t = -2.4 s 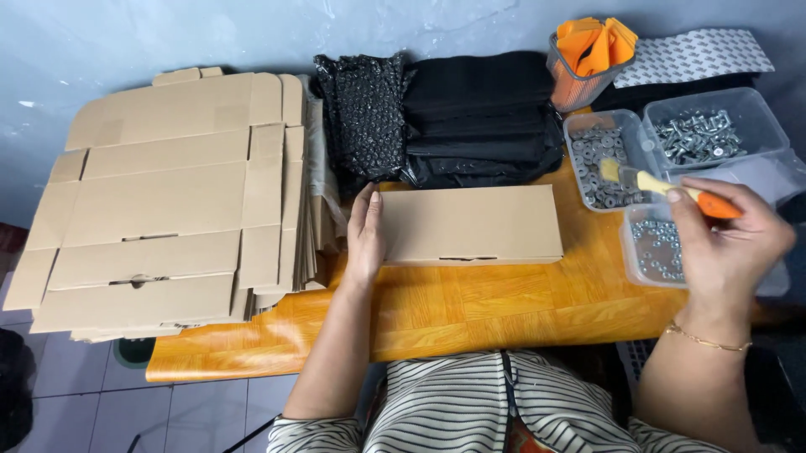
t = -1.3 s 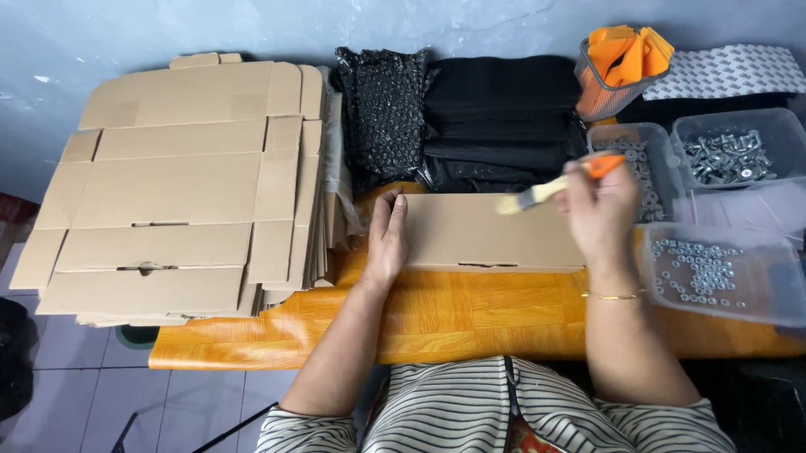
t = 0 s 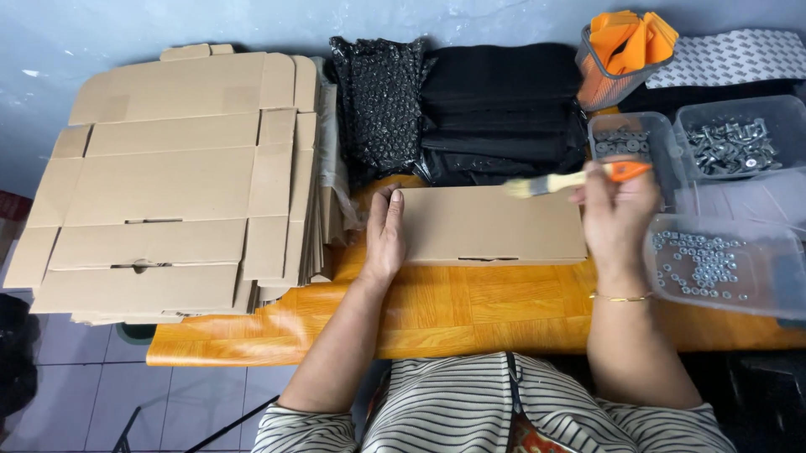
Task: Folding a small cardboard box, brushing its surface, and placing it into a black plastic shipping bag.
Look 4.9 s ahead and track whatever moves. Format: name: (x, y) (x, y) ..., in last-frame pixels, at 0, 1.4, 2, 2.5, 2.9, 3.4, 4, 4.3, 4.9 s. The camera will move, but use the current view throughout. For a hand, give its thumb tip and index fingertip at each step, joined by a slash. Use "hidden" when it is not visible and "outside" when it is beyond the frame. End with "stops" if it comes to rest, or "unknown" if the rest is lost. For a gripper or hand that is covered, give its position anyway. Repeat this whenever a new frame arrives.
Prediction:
small folded cardboard box: (492, 225) (483, 225) (491, 228) (507, 246) (502, 244) (506, 248) (498, 226) stops
orange-handled paintbrush: (576, 179) (565, 228) (594, 200) (546, 173) (512, 162) (530, 180) (654, 272) (515, 281) (661, 263)
left hand: (395, 191)/(398, 184) (425, 205)/(396, 181) (449, 250)/(397, 190) (459, 270)/(418, 186) (461, 271)/(408, 176) (461, 272)/(425, 193) (413, 208)/(420, 206) (417, 201)/(416, 197) (414, 203)/(401, 185)
right hand: (592, 168)/(591, 168) (575, 218)/(577, 212) (591, 203)/(596, 195) (544, 163)/(545, 158) (509, 145)/(507, 140) (523, 171)/(534, 175) (652, 262)/(651, 263) (506, 283)/(505, 272) (671, 256)/(677, 258)

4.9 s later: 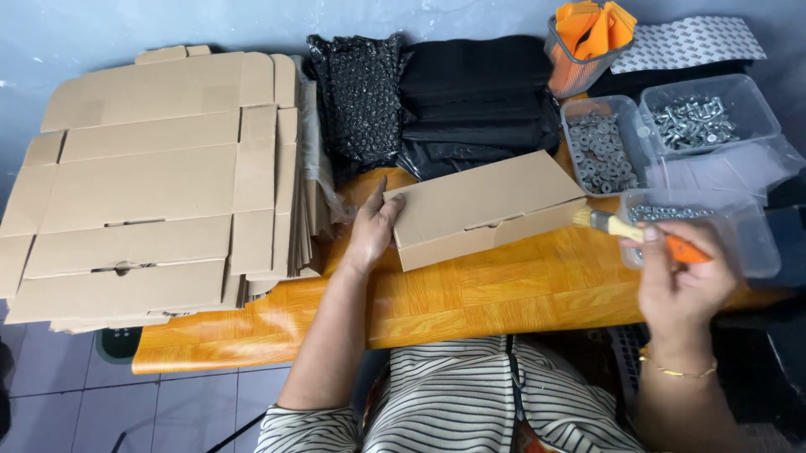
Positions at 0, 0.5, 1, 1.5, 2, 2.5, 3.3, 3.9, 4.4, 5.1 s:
orange-handled paintbrush: (640, 234) (606, 226) (518, 229) (425, 241) (498, 222) (591, 198) (444, 250) (489, 269) (561, 245) (526, 262)
left hand: (401, 197)/(388, 181) (411, 202)/(384, 179) (407, 195)/(397, 179) (395, 191)/(392, 170) (398, 188)/(392, 169) (410, 194)/(392, 166) stops
right hand: (647, 227)/(653, 228) (610, 226)/(613, 222) (521, 234)/(520, 224) (419, 262)/(414, 256) (487, 238)/(487, 232) (584, 197)/(586, 194) (446, 268)/(440, 259) (486, 285)/(482, 278) (554, 254)/(552, 250) (529, 275)/(522, 273)

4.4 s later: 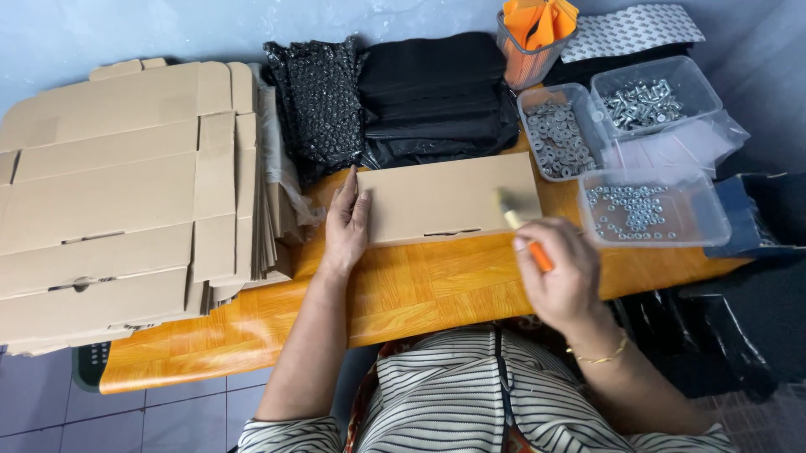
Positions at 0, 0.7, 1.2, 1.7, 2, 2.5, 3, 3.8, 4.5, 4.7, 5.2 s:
orange-handled paintbrush: (523, 230) (489, 248) (538, 192) (493, 207) (510, 191) (520, 180) (462, 203) (520, 218) (449, 253) (511, 223) (443, 254)
left hand: (366, 193)/(354, 165) (365, 192)/(355, 164) (366, 191)/(355, 163) (365, 193)/(354, 164) (364, 191)/(353, 163) (365, 191)/(355, 163) (365, 192)/(354, 163) (366, 191)/(356, 163) (382, 200)/(355, 163) (381, 202)/(354, 166) (397, 213)/(353, 160)
right hand: (518, 239)/(515, 236) (493, 261)/(487, 259) (537, 197)/(537, 193) (500, 214)/(496, 206) (505, 202)/(504, 197) (522, 188)/(522, 183) (470, 216)/(463, 204) (517, 222)/(518, 219) (452, 267)/(446, 260) (512, 228)/(510, 226) (449, 265)/(443, 259)

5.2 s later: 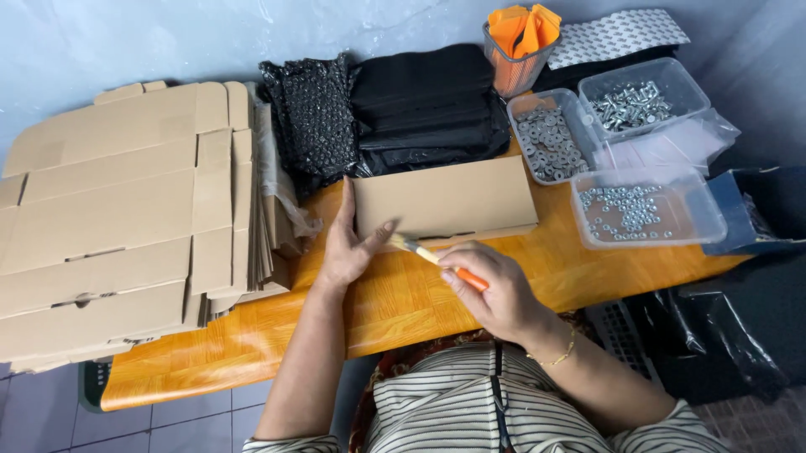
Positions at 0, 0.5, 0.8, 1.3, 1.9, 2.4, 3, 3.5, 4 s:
small folded cardboard box: (443, 203) (446, 203) (443, 202) (443, 199) (446, 203) (447, 206) (451, 207) (452, 212) (454, 218)
orange-handled paintbrush: (438, 260) (466, 247) (500, 222) (500, 217) (609, 141) (576, 153) (583, 159) stops
left hand: (394, 223)/(349, 173) (389, 221)/(366, 175) (403, 227)/(400, 194) (420, 240)/(398, 206) (394, 218)/(352, 178) (393, 220)/(356, 176) (392, 220)/(353, 176) (391, 221)/(356, 179) (390, 210)/(361, 162)
right hand: (444, 271)/(438, 265) (467, 258)/(463, 256) (503, 224)/(502, 221) (501, 226)/(498, 219) (615, 154)/(614, 140) (565, 168)/(577, 158) (435, 256)/(449, 213) (461, 225)/(483, 179) (458, 169)/(464, 137)

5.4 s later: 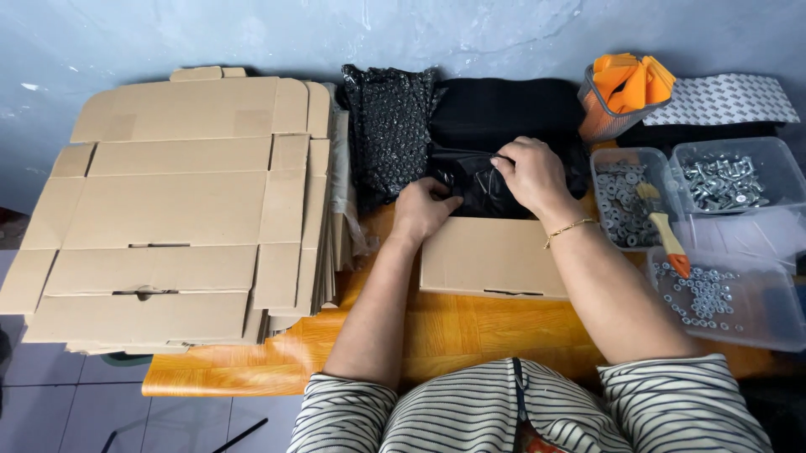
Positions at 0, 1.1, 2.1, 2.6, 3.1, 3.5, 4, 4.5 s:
small folded cardboard box: (504, 257) (504, 257) (504, 257) (514, 260) (514, 297) (516, 272) (518, 279) (518, 279)
black plastic shipping bag: (485, 189) (490, 189) (497, 196) (501, 196) (502, 197) (508, 193) (494, 194) (517, 187)
left hand: (458, 199)/(446, 190) (471, 195)/(459, 176) (484, 219)/(437, 198) (466, 216)/(454, 220) (464, 185)/(463, 190) (483, 200)/(472, 202) (488, 198)/(492, 204) (482, 220)/(493, 157)
right hand: (496, 160)/(499, 156) (495, 156)/(498, 153) (498, 218)/(509, 196) (516, 313)/(500, 228) (515, 354)/(495, 273) (508, 323)/(507, 246) (486, 216)/(497, 183) (538, 202)/(536, 205)

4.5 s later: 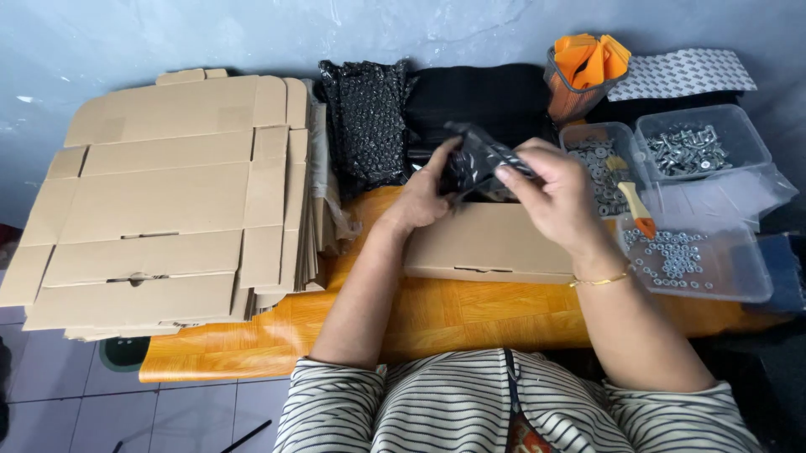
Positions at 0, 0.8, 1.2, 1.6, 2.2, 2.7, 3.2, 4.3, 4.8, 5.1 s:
black plastic shipping bag: (485, 161) (460, 183) (438, 185) (450, 199) (458, 192) (473, 197) (448, 208) (506, 217) (493, 217) (494, 212)
left hand: (459, 199)/(464, 138) (455, 166)/(445, 169) (410, 170)/(398, 153) (413, 174)/(419, 167) (410, 173)/(410, 157) (399, 173)/(398, 160) (391, 210)/(377, 199) (422, 251)/(404, 214) (416, 272)/(400, 236) (395, 183)/(385, 189)
right hand: (501, 170)/(499, 173) (536, 142)/(541, 131) (521, 176)/(529, 134) (446, 210)/(467, 212) (493, 213)/(513, 162) (563, 186)/(561, 174) (531, 228)/(553, 198) (476, 267)/(488, 220) (453, 254)/(477, 209) (420, 289)/(423, 248)

